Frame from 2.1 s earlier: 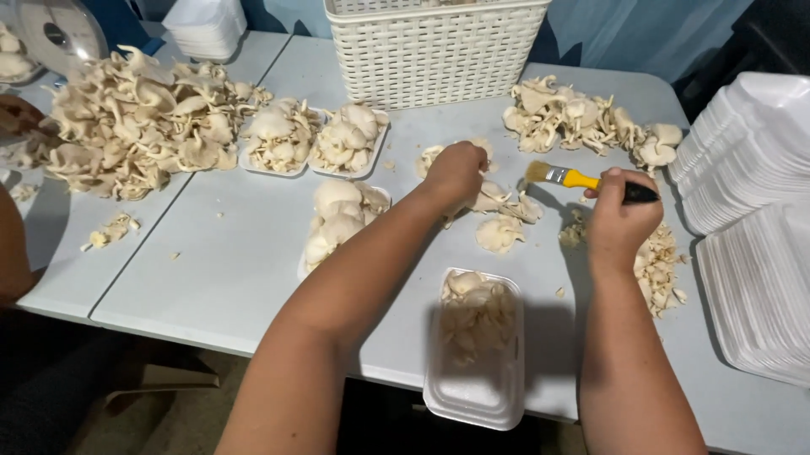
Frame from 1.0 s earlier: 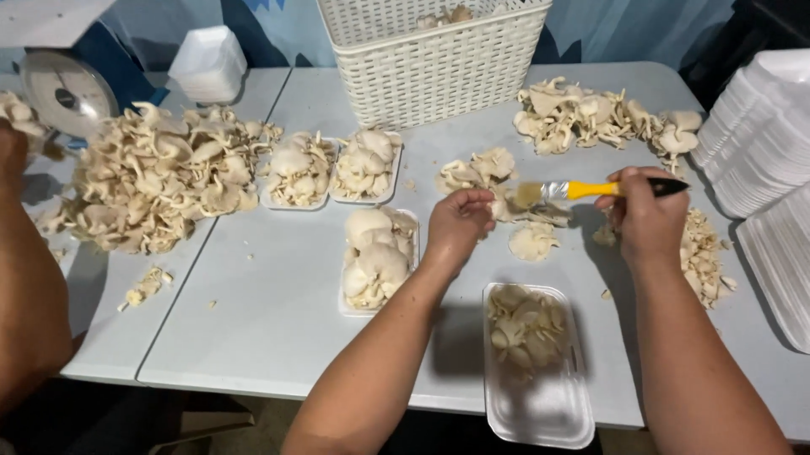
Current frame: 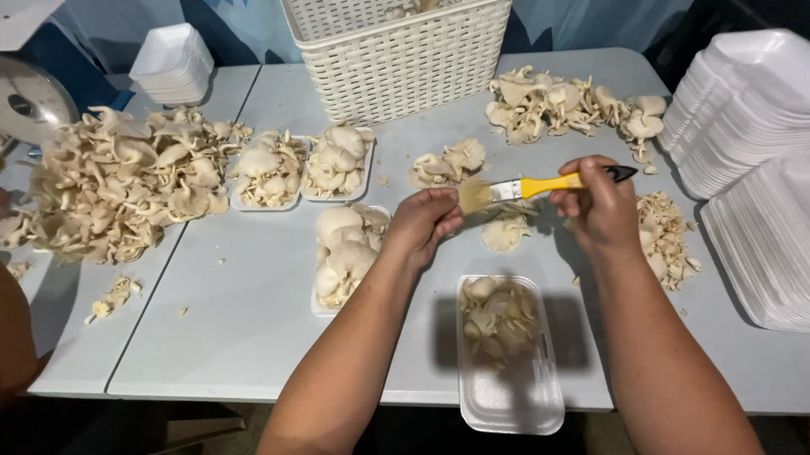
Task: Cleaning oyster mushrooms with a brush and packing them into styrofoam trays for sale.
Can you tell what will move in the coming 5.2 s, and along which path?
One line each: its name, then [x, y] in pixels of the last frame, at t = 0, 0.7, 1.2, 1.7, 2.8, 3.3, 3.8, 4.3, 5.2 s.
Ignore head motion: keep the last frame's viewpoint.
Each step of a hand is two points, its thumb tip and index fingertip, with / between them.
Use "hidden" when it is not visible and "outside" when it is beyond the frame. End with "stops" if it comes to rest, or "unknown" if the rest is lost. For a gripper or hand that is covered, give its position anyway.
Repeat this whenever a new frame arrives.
yellow-handled paintbrush: [547, 185] [553, 179] [583, 168] [580, 169] [595, 167] [589, 169] [588, 168] [579, 167] [568, 172]
round-capped oyster mushroom: hidden hidden hidden hidden hidden hidden hidden [462, 175] [471, 197]
left hand: [454, 198]/[455, 192] [463, 203]/[463, 192] [470, 224]/[471, 206] [522, 356]/[515, 371] [485, 170]/[496, 157] [495, 168]/[506, 154] [492, 194]/[491, 191] [454, 190]/[452, 170] [451, 203]/[462, 201]
right hand: [586, 163]/[568, 171] [592, 157]/[574, 166] [622, 151]/[599, 160] [615, 151]/[599, 160] [618, 154]/[606, 163] [614, 154]/[601, 164] [612, 155]/[600, 164] [619, 150]/[598, 156] [606, 153]/[590, 163]

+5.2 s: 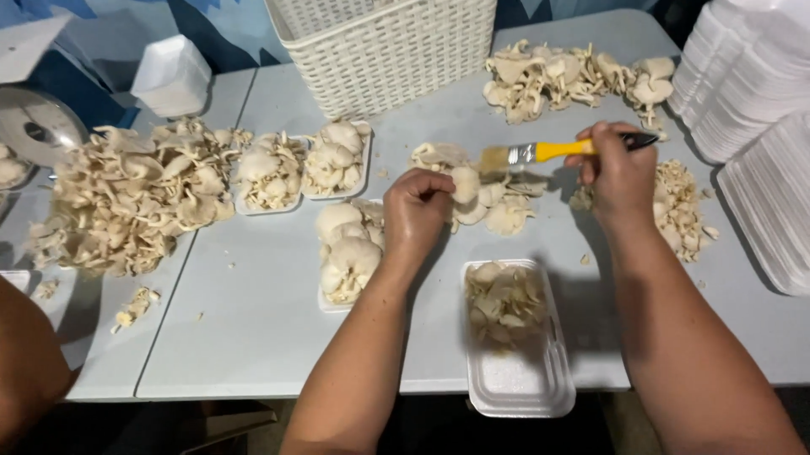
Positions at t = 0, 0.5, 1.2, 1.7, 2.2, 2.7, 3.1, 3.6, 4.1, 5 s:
yellow-handled paintbrush: [564, 149] [570, 152] [559, 153] [551, 152] [540, 165] [548, 153] [576, 140] [525, 166] [534, 172] [579, 140]
large oyster mushroom: hidden [480, 203] [478, 193] [458, 188] [445, 170] [451, 174] [453, 183] [452, 182] [453, 184] [524, 295]
left hand: [444, 192]/[454, 189] [490, 294]/[532, 283] [476, 210]/[464, 173] [454, 191]/[447, 172] [435, 175]/[427, 160] [443, 183]/[448, 172] [431, 176]/[445, 173] [432, 175]/[445, 173] [432, 179]/[431, 175] [518, 313]/[528, 316]
right hand: [603, 125]/[587, 138] [603, 127]/[588, 140] [585, 136]/[572, 145] [591, 131]/[573, 140] [574, 139]/[559, 150] [595, 130]/[572, 138] [610, 125]/[597, 127] [549, 155]/[543, 153] [553, 156]/[547, 160] [606, 129]/[597, 131]

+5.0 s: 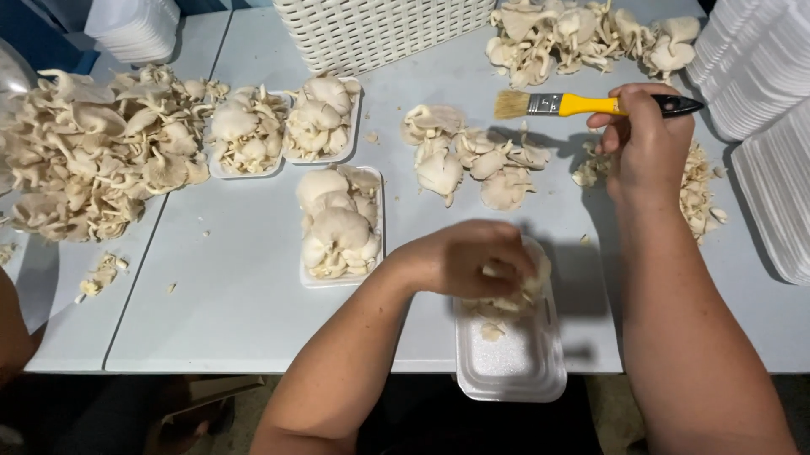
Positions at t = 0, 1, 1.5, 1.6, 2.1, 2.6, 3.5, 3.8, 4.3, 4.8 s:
yellow-handled paintbrush: [595, 105] hidden hidden hidden hidden [595, 125] [614, 114] [613, 115] [581, 127] [611, 115]
partly filled styrofoam tray: [509, 321] [510, 327] [503, 318] [501, 315] [499, 308] [499, 291] stops
large oyster mushroom: [521, 272] [509, 278] [506, 271] [505, 268] [500, 260] [496, 239] stops
small oyster mushroom: hidden hidden hidden hidden hidden hidden hidden [501, 118] [471, 150] [468, 157]
left hand: [516, 292]/[526, 295] [446, 259]/[470, 248] [445, 251]/[466, 242] [437, 247]/[466, 237] [438, 241]/[468, 232] [427, 229]/[459, 222] [515, 130]/[512, 128] [495, 114]/[504, 111] [470, 150]/[471, 142] [458, 159]/[469, 149]

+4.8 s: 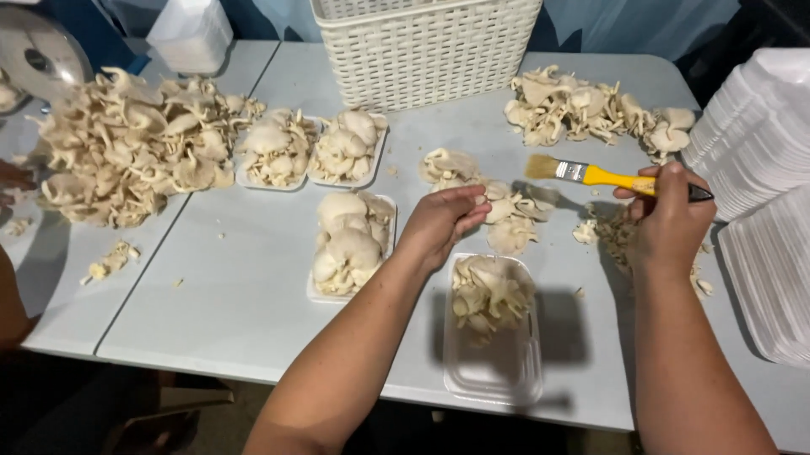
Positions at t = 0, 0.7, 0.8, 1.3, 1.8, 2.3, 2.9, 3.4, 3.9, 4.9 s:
yellow-handled paintbrush: [615, 179] [609, 188] [605, 191] [608, 191] [587, 186] [602, 188] [590, 185] [566, 199] [586, 192] [610, 182]
small oyster mushroom: [481, 198] [526, 244] hidden hidden hidden hidden hidden hidden hidden hidden
flat oyster mushroom: hidden hidden hidden hidden hidden hidden [485, 198] [488, 201] [493, 242] [508, 349]
broad oyster mushroom: hidden hidden hidden hidden hidden hidden hidden hidden [495, 200] [503, 184]
left hand: [472, 199]/[482, 191] [522, 248]/[532, 236] [548, 293]/[543, 312] [512, 254]/[528, 249] [496, 201]/[499, 196] [519, 203]/[520, 202] [461, 188]/[464, 188] [470, 186]/[476, 187] [525, 370]/[532, 371] [490, 187]/[500, 172]
right hand: [672, 165]/[644, 177] [658, 167]/[640, 180] [648, 170]/[633, 189] [651, 172]/[639, 190] [612, 178]/[609, 182] [633, 173]/[622, 186] [627, 179]/[614, 182] [603, 181]/[590, 191] [622, 179]/[610, 187] [648, 171]/[632, 179]

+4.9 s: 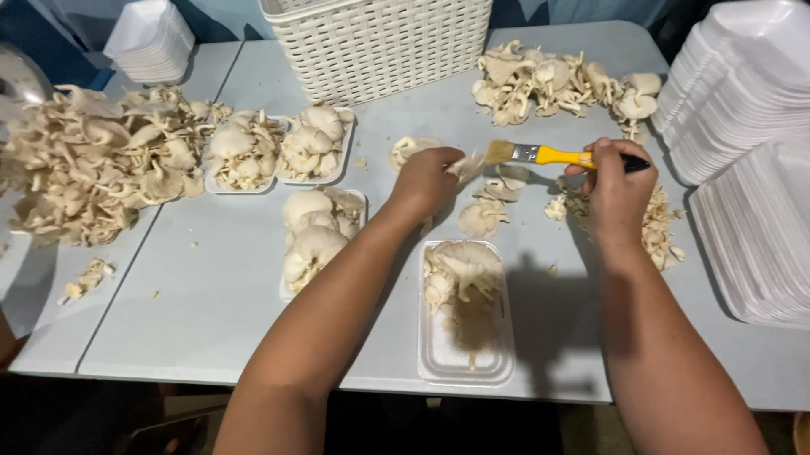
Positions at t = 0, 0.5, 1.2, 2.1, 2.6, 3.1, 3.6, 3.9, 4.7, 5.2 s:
yellow-handled paintbrush: [566, 157] [557, 161] [542, 162] [545, 160] [553, 162] [550, 164] [546, 167] [548, 165] [548, 164] [541, 167]
broad oyster mushroom: [466, 168] [465, 216] [451, 222] stops
round-capped oyster mushroom: hidden hidden [437, 172] [437, 180] [444, 258] [446, 327] hidden hidden [446, 321] [446, 321]
left hand: [453, 172]/[463, 156] [445, 227]/[465, 213] [431, 182]/[426, 181] [420, 188]/[437, 177] [443, 275]/[438, 248] [433, 343]/[447, 322] [478, 321]/[483, 280] [498, 338]/[502, 324] [434, 183]/[442, 166] [442, 171]/[460, 158]
right hand: [601, 142]/[587, 152] [591, 146]/[582, 156] [578, 149]/[565, 157] [588, 143]/[570, 154] [583, 147]/[576, 160] [576, 150]/[571, 160] [570, 150]/[566, 160] [574, 150]/[568, 158] [573, 152]/[566, 159] [565, 154]/[558, 158]

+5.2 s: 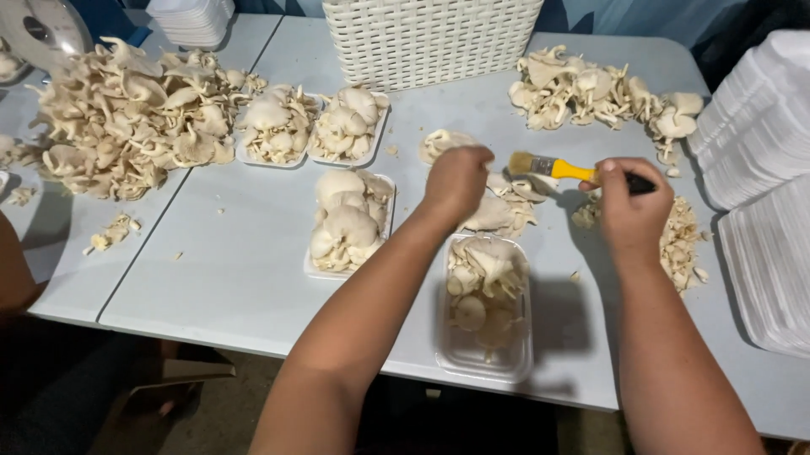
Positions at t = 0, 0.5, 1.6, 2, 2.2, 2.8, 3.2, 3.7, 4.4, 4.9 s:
yellow-handled paintbrush: [580, 173] [593, 168] [614, 161] [566, 179] [596, 168] [601, 169] [612, 164] stops
small oyster mushroom: hidden hidden [493, 172] [470, 179] [474, 189] hidden hidden hidden hidden hidden
left hand: [474, 167]/[493, 156] [470, 185]/[481, 191] [473, 164]/[488, 160] [473, 177]/[481, 172] [468, 184]/[482, 181] [507, 335]/[514, 339] [509, 193]/[531, 187] [496, 204]/[506, 188] [483, 169]/[484, 174] [448, 181]/[451, 181]
right hand: [606, 162]/[597, 166] [631, 158]/[617, 168] [657, 152]/[638, 160] [608, 161]/[590, 173] [636, 158]/[626, 168] [641, 158]/[630, 166] [645, 152]/[629, 162] [645, 155]/[634, 162] [644, 154]/[629, 162] [637, 154]/[626, 160]

